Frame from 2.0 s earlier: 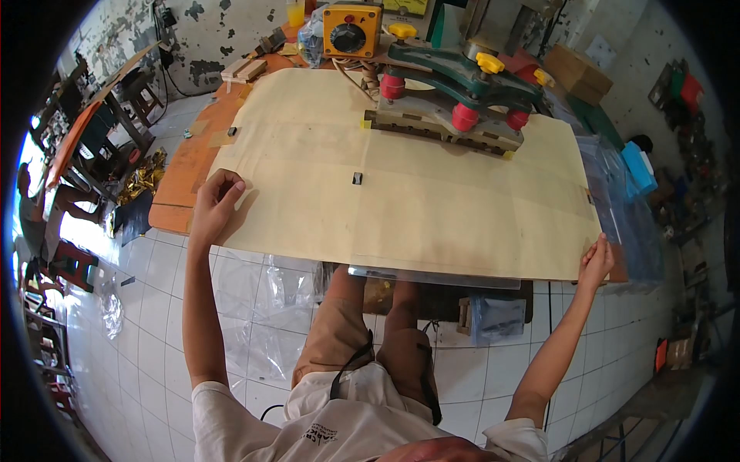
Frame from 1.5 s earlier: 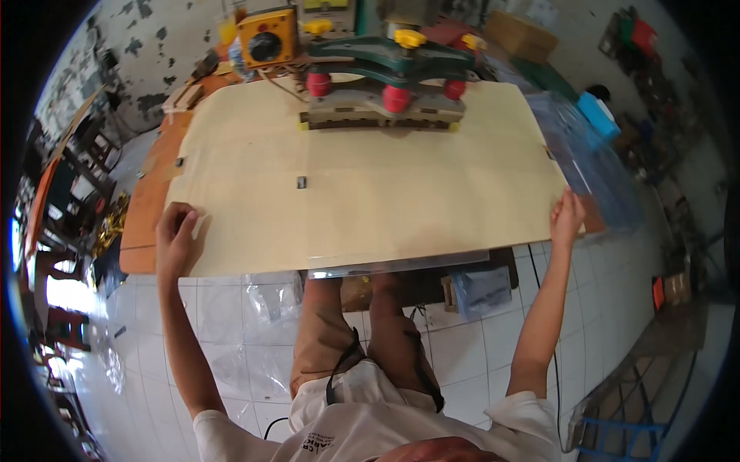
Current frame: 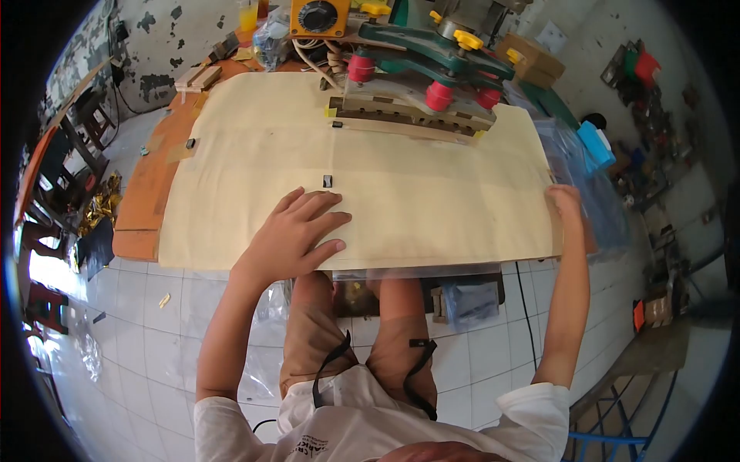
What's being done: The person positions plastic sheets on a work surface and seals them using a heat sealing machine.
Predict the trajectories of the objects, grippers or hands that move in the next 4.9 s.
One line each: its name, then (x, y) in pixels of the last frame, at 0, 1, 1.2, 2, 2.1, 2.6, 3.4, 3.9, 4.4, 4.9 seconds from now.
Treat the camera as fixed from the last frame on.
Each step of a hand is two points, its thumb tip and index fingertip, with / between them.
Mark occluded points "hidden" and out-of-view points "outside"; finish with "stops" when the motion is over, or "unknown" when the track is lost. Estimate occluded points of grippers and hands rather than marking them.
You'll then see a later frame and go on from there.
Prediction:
clear plastic sheet: (399, 208) (415, 208) (426, 210) (408, 217) (411, 220) (430, 218) (484, 240) (528, 216) (462, 225) (408, 201)
left hand: (341, 244)/(344, 219) (339, 247)/(343, 220) (339, 251)/(343, 225) (341, 268)/(349, 238) (340, 270)/(349, 240) (342, 266)/(351, 231) (412, 159)/(424, 127) (429, 119)/(424, 117) (310, 105)/(298, 110) (233, 100)/(225, 109)
right hand: (548, 189)/(551, 190) (675, 212)/(676, 209) (624, 190)/(624, 187) (468, 179)/(476, 160) (471, 183)/(478, 169) (530, 185)/(536, 184) (612, 213)/(617, 205) (651, 215)/(657, 215) (601, 194)/(598, 190) (565, 169)/(567, 162)

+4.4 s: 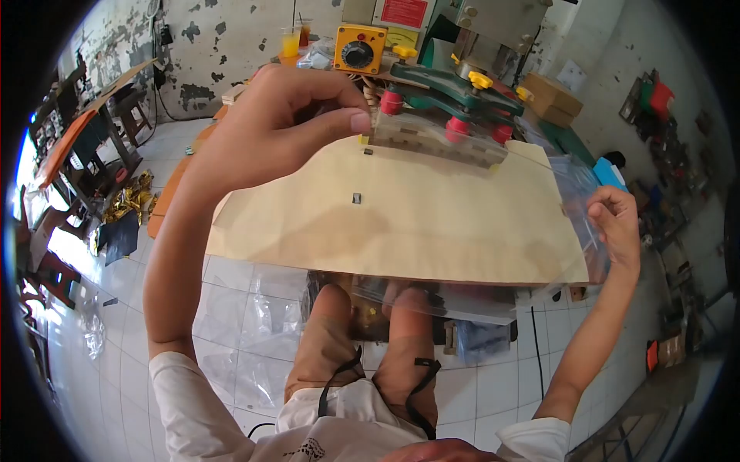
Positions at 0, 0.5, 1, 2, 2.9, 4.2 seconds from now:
clear plastic sheet: (462, 225) (421, 206) (418, 254) (409, 262) (411, 261) (406, 258)
left hand: (354, 122)/(345, 125) (293, 114)/(284, 120) (342, 190)/(336, 191) (299, 252)/(318, 226) (302, 248)/(322, 234) (229, 176)/(225, 174)
right hand: (591, 207)/(592, 207) (558, 187)/(561, 182) (507, 216)/(515, 216) (511, 273)/(505, 243) (492, 268)/(500, 244) (580, 234)/(585, 235)

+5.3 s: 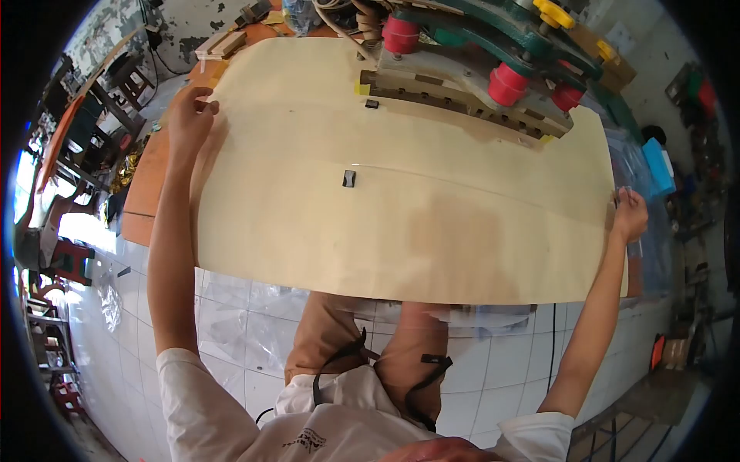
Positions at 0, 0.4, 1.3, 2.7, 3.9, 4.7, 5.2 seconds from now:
clear plastic sheet: (405, 231) (423, 228) (423, 227) (391, 206) (411, 223) (422, 221) (387, 204)
left hand: (214, 104)/(210, 92) (215, 106)/(209, 96) (211, 105)/(209, 93) (272, 118)/(244, 99) (271, 117)/(242, 98) (269, 118)/(238, 99) (267, 117)/(230, 100)
right hand: (623, 189)/(628, 193) (623, 190)/(632, 185) (583, 191)/(599, 186) (584, 188)/(597, 183) unknown

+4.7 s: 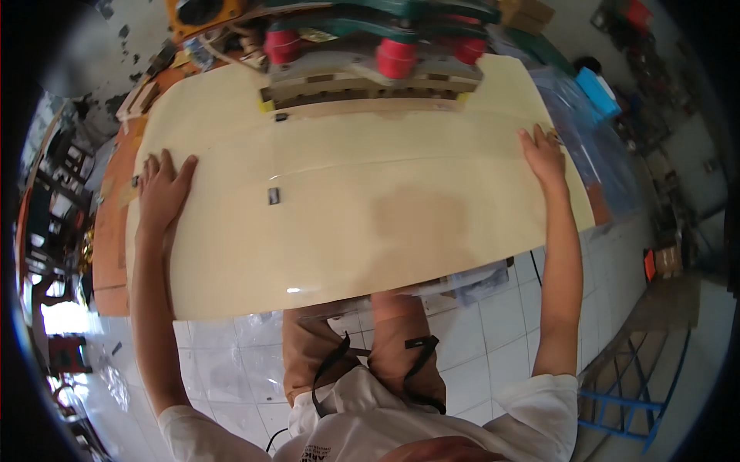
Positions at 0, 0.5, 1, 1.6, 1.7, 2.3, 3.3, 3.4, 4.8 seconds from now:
clear plastic sheet: (358, 214) (345, 201) (345, 209) (348, 225) (346, 226) (347, 210) (362, 215) (363, 215) (361, 230)

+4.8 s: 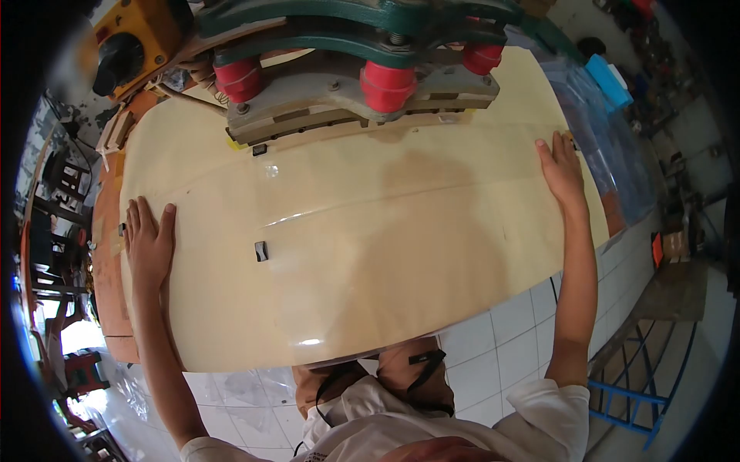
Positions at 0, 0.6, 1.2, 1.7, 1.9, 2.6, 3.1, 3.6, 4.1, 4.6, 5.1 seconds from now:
clear plastic sheet: (364, 243) (363, 246) (361, 241) (333, 246) (325, 249) (333, 245) (355, 251) (402, 262) stops

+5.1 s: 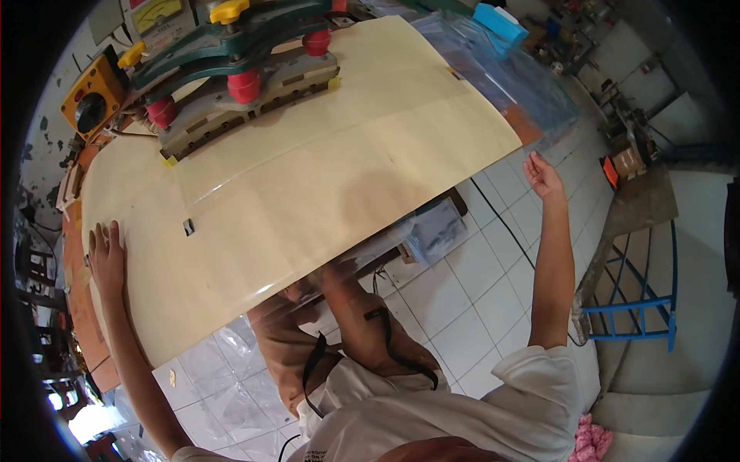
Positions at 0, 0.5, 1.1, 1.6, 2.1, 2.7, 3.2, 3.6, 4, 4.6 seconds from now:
clear plastic sheet: (509, 83) (512, 78) (514, 77) (503, 62) (541, 68) (520, 76) (512, 78) (509, 72) (509, 72) (527, 74)
right hand: (534, 152)/(533, 152) (543, 131)/(541, 135) (545, 131)/(536, 131) (570, 111)/(561, 104) (642, 92)/(629, 86) (569, 100)/(561, 91) (552, 126)/(551, 129) (556, 108)/(557, 111) (553, 106)/(553, 110) (596, 43)/(593, 44)

